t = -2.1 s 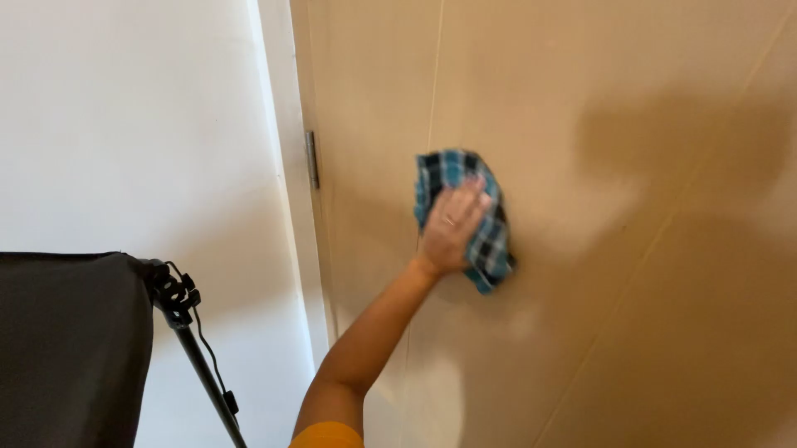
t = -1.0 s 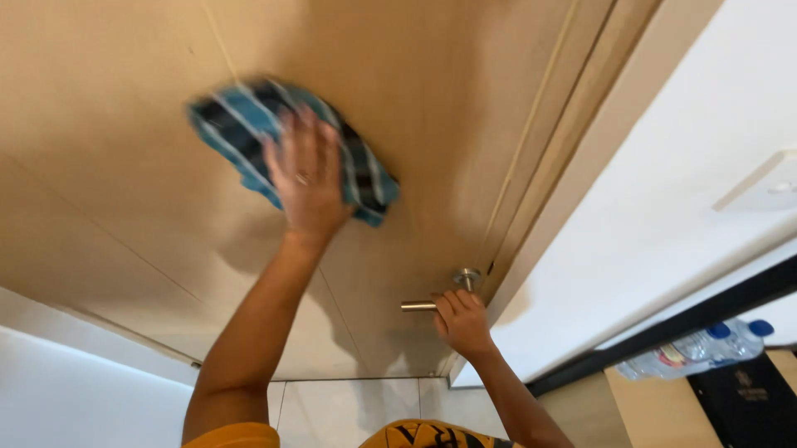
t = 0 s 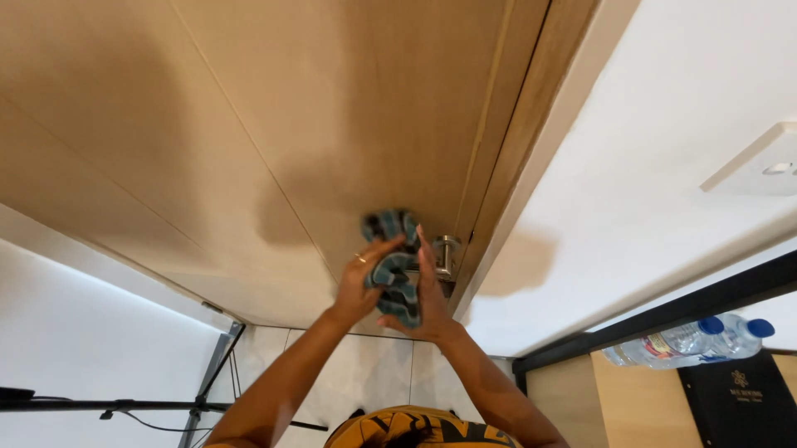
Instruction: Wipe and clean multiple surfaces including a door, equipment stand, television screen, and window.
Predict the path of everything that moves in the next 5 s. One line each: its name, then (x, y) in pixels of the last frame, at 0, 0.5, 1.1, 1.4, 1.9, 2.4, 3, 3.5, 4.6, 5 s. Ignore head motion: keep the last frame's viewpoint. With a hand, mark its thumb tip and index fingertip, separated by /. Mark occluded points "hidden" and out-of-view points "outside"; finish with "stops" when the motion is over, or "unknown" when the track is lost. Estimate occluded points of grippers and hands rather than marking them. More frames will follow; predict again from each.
blue plaid cloth: (394, 266) (420, 265) (406, 261) (376, 261) (386, 254) (383, 162) (221, 111) outside outside outside
left hand: (382, 271)/(390, 250) (361, 266)/(369, 254) (340, 243)/(345, 235) (326, 246)/(327, 234) (329, 244)/(330, 233) (283, 245)/(283, 234) (229, 251)/(232, 242) (221, 277)/(226, 271) (224, 187)/(225, 181) (177, 93)/(133, 54)
right hand: (376, 309)/(417, 241) (416, 273)/(411, 243) (378, 276)/(388, 251) (345, 272)/(371, 256) (360, 259)/(382, 247) (362, 173)/(347, 146) (217, 128)/(174, 92) (165, 31)/outside outside (238, 3)/outside

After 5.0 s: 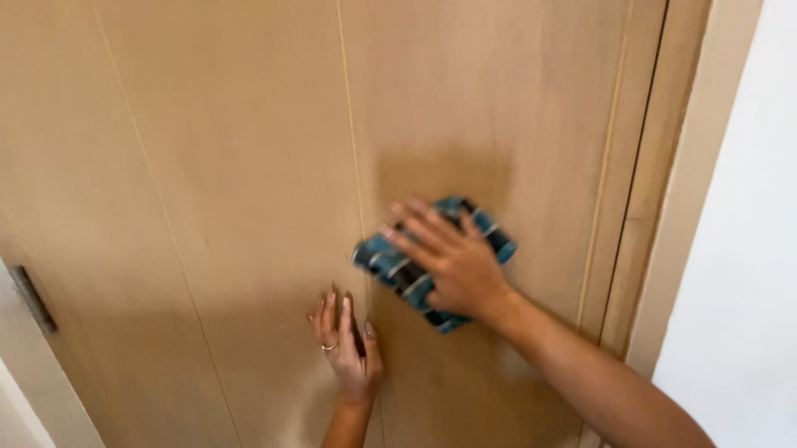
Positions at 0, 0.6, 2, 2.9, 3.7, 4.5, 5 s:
blue plaid cloth: (433, 261) (425, 338) (358, 328) (111, 393) (257, 417) outside outside
left hand: (363, 324)/(347, 300) (330, 375)/(302, 350) (406, 338)/(369, 303) (115, 387)/(89, 398) (282, 412)/(249, 407) outside outside
right hand: (430, 270)/(391, 221) (427, 330)/(392, 307) (477, 390)/(476, 353) unknown

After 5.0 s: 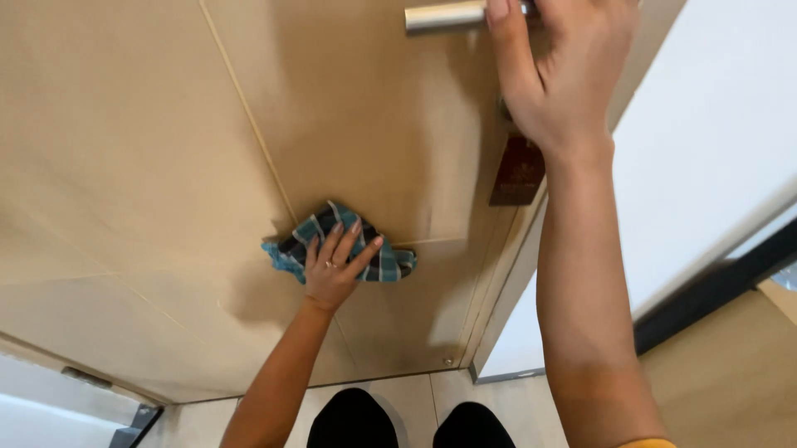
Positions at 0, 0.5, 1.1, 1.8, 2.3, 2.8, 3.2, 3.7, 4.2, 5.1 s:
blue plaid cloth: (339, 249) (393, 163) (113, 176) outside outside (32, 302) (358, 309) (368, 202) (465, 236) (424, 292)
left hand: (354, 249)/(379, 237) (426, 188)/(457, 161) (213, 174)/(165, 139) (21, 234)/outside (74, 188)/outside (46, 279)/outside (352, 295)/(352, 276) (286, 258)/(260, 231) (301, 259)/(272, 235) (314, 279)/(299, 261)
right hand: (501, 5)/(509, 19) (526, 17)/(540, 44) (435, 262)/(422, 235) (392, 236)/(419, 196) unknown

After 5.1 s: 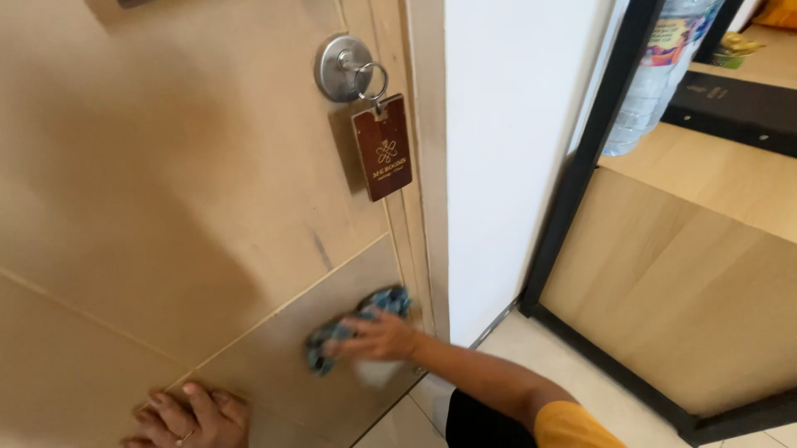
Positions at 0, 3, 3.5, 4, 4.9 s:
blue plaid cloth: (359, 326) outside outside outside outside
right hand: (343, 344)/(325, 348) outside outside outside outside

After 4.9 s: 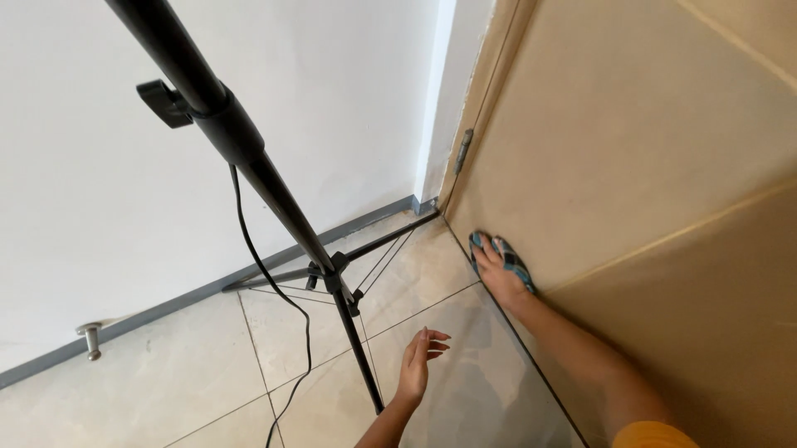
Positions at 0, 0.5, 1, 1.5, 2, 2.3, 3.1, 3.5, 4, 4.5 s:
blue plaid cloth: (501, 260) (557, 283) outside outside outside outside outside outside outside outside
left hand: (422, 328)/(444, 339) (425, 318)/(451, 327) (593, 304)/(614, 293) outside outside outside outside outside outside outside
right hand: (488, 271)/(480, 253) (535, 286)/(530, 262) outside outside outside outside outside outside outside outside

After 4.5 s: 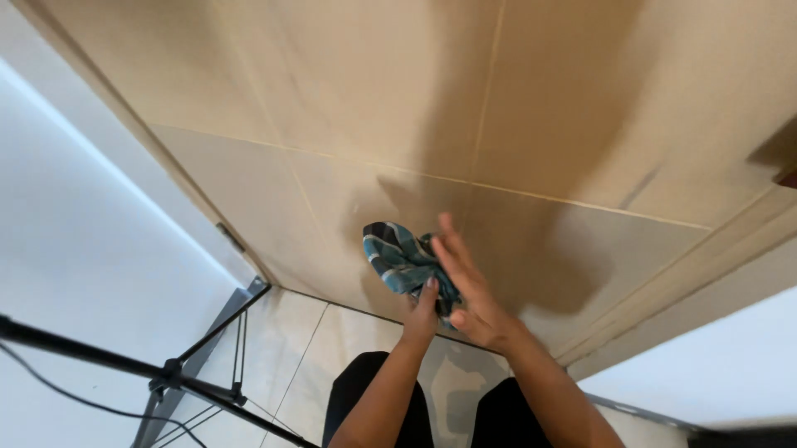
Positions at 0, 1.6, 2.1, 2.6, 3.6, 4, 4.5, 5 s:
blue plaid cloth: (408, 265) (406, 206) (371, 179) (311, 165) (608, 146) (619, 236) (523, 285) (533, 271)
left hand: (430, 279)/(422, 254) (403, 202)/(402, 194) (398, 185)/(389, 170) (340, 180)/(329, 158) (430, 194)/(431, 170) (425, 195)/(427, 172) (412, 235)/(398, 216) (414, 246)/(399, 228)
right hand: (453, 305)/(444, 243) (545, 241)/(579, 219) (525, 241)/(550, 206) (486, 234)/(515, 193) (570, 163)/(581, 128) (572, 236)/(595, 216) (518, 281)/(499, 270) (522, 268)/(530, 264)

